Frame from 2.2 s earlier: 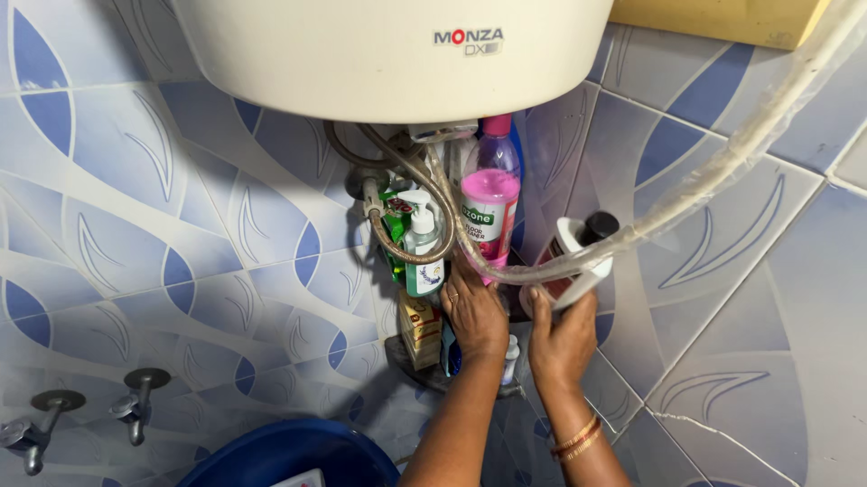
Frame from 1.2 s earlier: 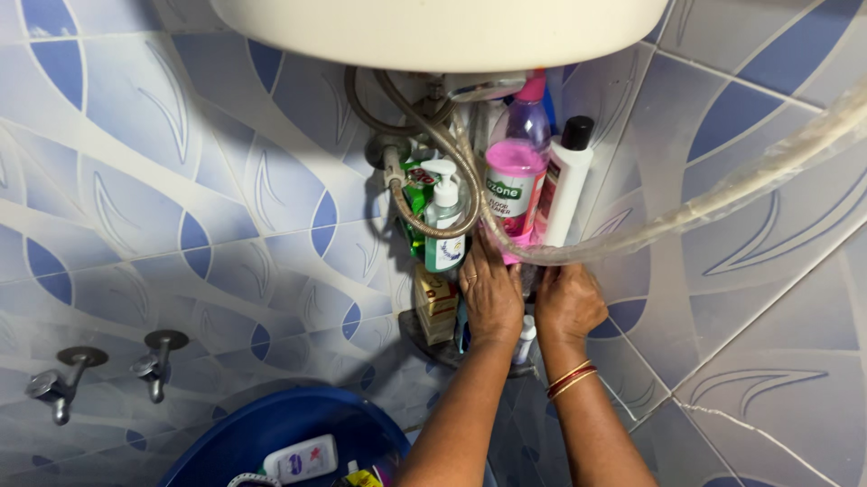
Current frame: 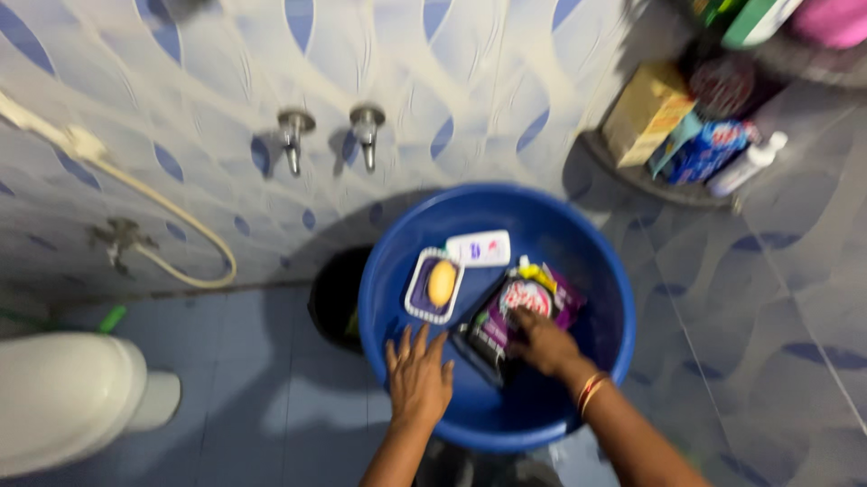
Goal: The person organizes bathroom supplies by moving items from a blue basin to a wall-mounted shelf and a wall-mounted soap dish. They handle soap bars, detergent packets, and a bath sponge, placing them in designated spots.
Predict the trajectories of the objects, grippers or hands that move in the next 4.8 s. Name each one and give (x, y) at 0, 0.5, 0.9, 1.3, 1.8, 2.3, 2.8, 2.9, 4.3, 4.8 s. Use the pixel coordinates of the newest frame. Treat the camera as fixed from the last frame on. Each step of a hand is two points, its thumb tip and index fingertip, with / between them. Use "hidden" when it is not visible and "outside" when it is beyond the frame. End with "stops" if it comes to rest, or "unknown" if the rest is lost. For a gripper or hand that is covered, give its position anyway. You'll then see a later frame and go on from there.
white Himalaya bottle with teal cap: (478, 249) (478, 249) (478, 249) (478, 249) (478, 249) (465, 255) (491, 243) (501, 248) (519, 339) (623, 280)
left hand: (452, 363)/(441, 330) (452, 369)/(442, 342) (456, 380)/(442, 356) (458, 382)/(442, 360) (459, 382)/(444, 355) (462, 380)/(448, 347) (460, 377)/(447, 349) (460, 378)/(448, 351) (527, 352)/(524, 318) (605, 292)/(604, 261)
right hand: (511, 348)/(513, 307) (513, 351)/(509, 308) (513, 352)/(509, 309) (512, 356)/(512, 309) (508, 330)/(514, 302) (482, 263)/(477, 236) (499, 262)/(507, 245) (506, 264)/(508, 246) (545, 345)/(527, 332) (631, 310)/(649, 280)

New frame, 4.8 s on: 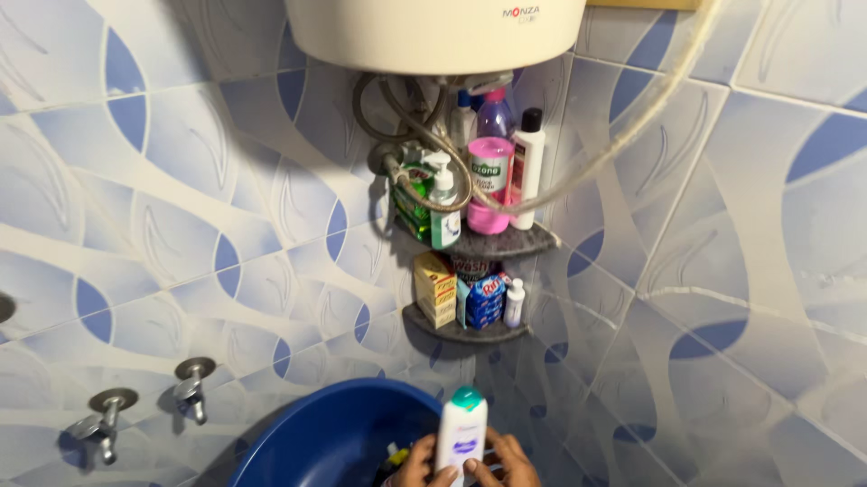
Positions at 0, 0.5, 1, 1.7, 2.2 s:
white Himalaya bottle with teal cap: (462, 436) (555, 270) (535, 205) stops
left hand: (450, 456)/(442, 424) (535, 289)/(529, 269) (524, 229)/(519, 222) (522, 240)/(505, 228) (524, 243)/(510, 232)
right hand: (473, 465)/(480, 427) (545, 294)/(569, 267) (539, 239)/(556, 216) (538, 239)/(549, 226) (541, 240)/(552, 225)

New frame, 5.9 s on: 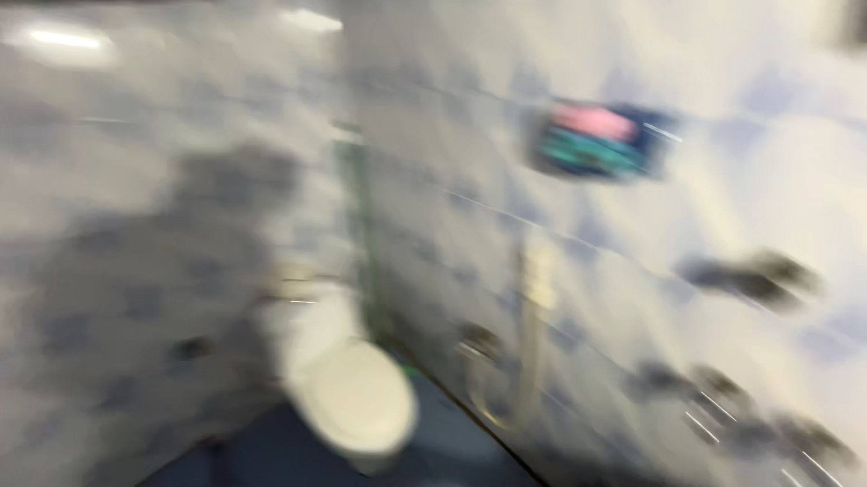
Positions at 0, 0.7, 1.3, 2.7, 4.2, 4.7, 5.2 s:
right hand: (703, 460)/(726, 433) outside outside outside outside outside outside

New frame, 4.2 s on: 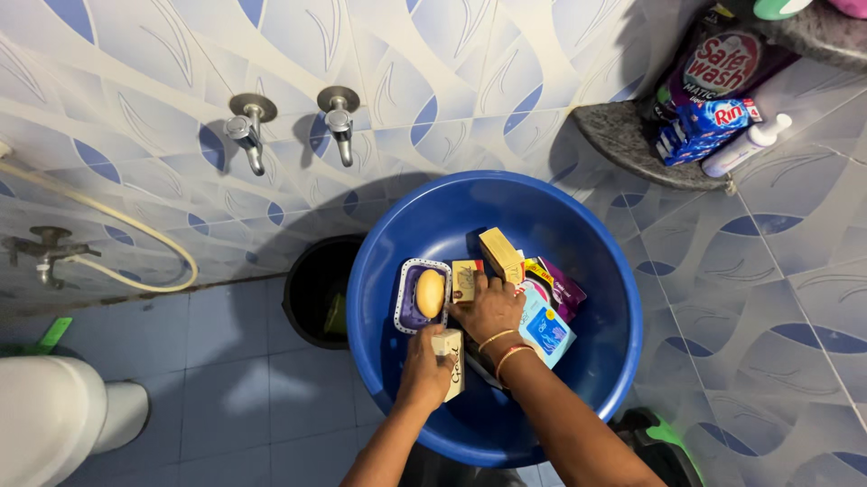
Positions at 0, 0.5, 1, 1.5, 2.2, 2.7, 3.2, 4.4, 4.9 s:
yellow Gold soap box with red stripe: (467, 280) (495, 296) (521, 303) (557, 289) (601, 267) (624, 260) (639, 250) (641, 250) (653, 263)
left hand: (453, 357)/(439, 326) (456, 306)/(437, 284) (494, 295)/(485, 256) (522, 259)/(517, 244) (577, 242)/(553, 235) (588, 226)/(570, 232) (570, 213)/(562, 220) (564, 215)/(558, 217) (576, 217)/(576, 219)
right hand: (450, 309)/(483, 274) (508, 328)/(531, 272) (569, 313)/(576, 265) (591, 303)/(604, 254) (622, 285)/(644, 233) (672, 281)/(671, 240) (688, 296)/(671, 261) (659, 286)/(690, 229) (651, 324)/(689, 219)

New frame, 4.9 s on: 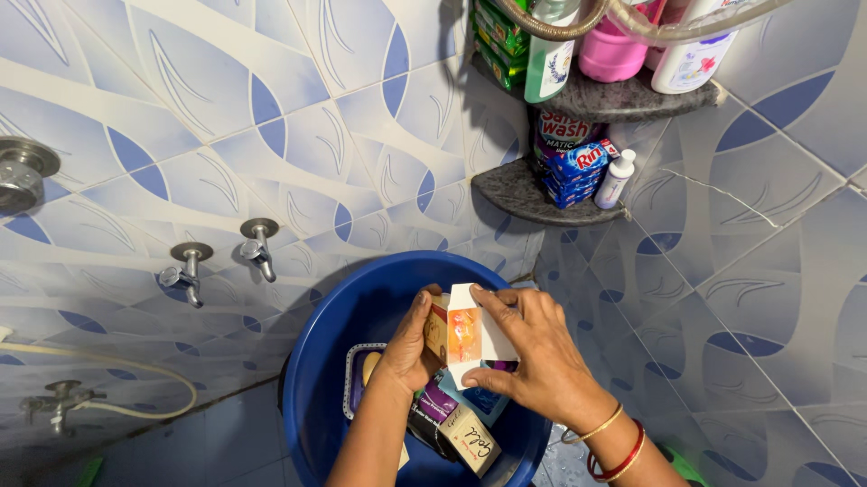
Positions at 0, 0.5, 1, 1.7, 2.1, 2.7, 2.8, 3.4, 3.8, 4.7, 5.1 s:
yellow Gold soap box with red stripe: (455, 331) (453, 313) (462, 324) (462, 308) (469, 305) (470, 296) (472, 296) (480, 287) (480, 323) (438, 351) (442, 384)
left hand: (424, 293)/(439, 291) (415, 289)/(430, 287) (443, 298)/(443, 295) (437, 298)/(427, 288) (447, 301)/(433, 287) (454, 296)/(439, 285) (456, 300)/(443, 287) (475, 315)/(455, 290) (452, 301)/(448, 283) (413, 342)/(415, 322) (423, 367)/(426, 352)
right hand: (465, 387)/(476, 288) (476, 367)/(504, 262) (498, 339)/(500, 301) (511, 304)/(510, 293) (513, 302)/(514, 291) (506, 300)/(504, 283) (507, 301)/(504, 280) (505, 319)/(508, 294) (516, 323)/(514, 304) (444, 402)/(472, 341) (440, 434)/(465, 374)

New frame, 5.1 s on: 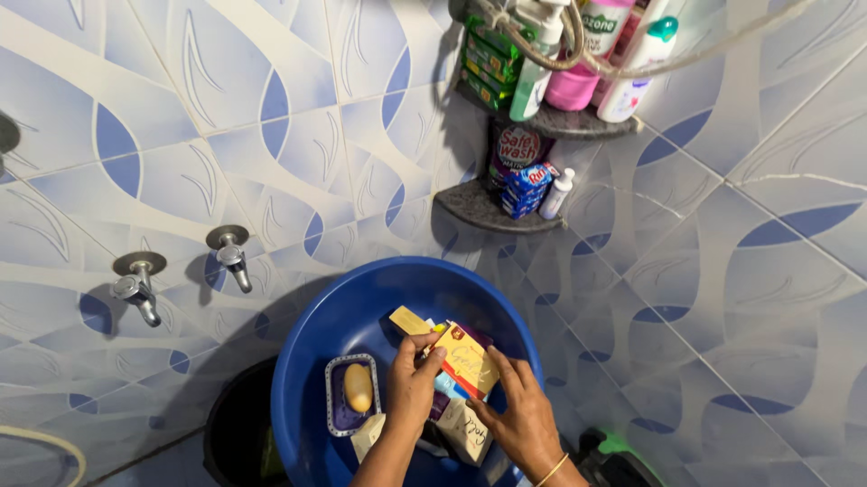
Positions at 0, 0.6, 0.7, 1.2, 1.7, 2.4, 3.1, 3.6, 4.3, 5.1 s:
yellow Gold soap box with red stripe: (465, 360) (492, 249) (491, 233) (475, 192) (476, 189) hidden hidden hidden hidden hidden
yellow Gold soap box: (409, 322) (409, 322) (409, 322) (409, 322) (409, 322) (409, 322) (409, 322) (409, 322) (409, 322) (395, 344)
left hand: (441, 349)/(438, 337) (467, 407)/(448, 365) (466, 421)/(449, 378) (453, 417)/(449, 397) (465, 404)/(446, 373) (452, 435)/(430, 409) (466, 462)/(450, 449) (474, 452)/(449, 445) (478, 462)/(447, 442) (478, 462)/(449, 444)
right hand: (473, 403)/(491, 343) (492, 278)/(509, 254) (490, 257)/(507, 237) (477, 211)/(490, 197) (474, 207)/(487, 193) (448, 380)/(432, 346) (446, 387)/(428, 359) (444, 390)/(427, 362) (414, 350)/(423, 315) (386, 371)/(399, 331)

